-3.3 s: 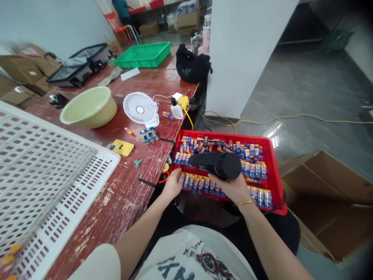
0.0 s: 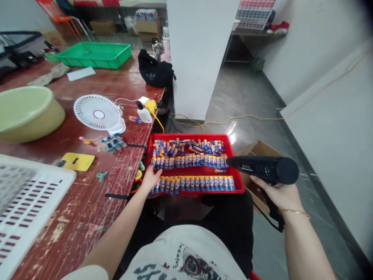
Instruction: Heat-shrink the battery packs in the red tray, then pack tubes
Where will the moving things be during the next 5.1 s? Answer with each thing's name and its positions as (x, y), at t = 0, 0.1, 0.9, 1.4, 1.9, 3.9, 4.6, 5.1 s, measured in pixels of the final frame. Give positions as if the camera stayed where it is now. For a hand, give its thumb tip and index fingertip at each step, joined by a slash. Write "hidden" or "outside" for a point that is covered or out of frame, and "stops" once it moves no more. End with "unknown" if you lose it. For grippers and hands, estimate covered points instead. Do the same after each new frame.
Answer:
black heat gun: hidden (256, 169) (220, 155) (184, 153) (224, 157) (240, 165) (210, 162) (226, 164)
left hand: (160, 169)/(154, 164) (161, 167)/(153, 162) (182, 163)/(165, 163) (173, 177)/(164, 169) (173, 171)/(160, 161) (160, 171)/(172, 163) (160, 167)/(165, 163) (200, 170)/(207, 161)

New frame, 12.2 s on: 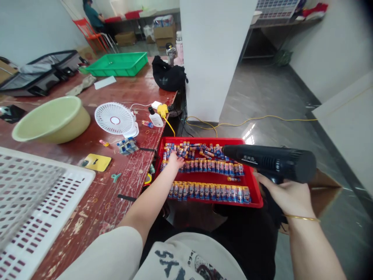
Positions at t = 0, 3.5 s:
left hand: (177, 152)/(181, 154) (240, 171)/(243, 164)

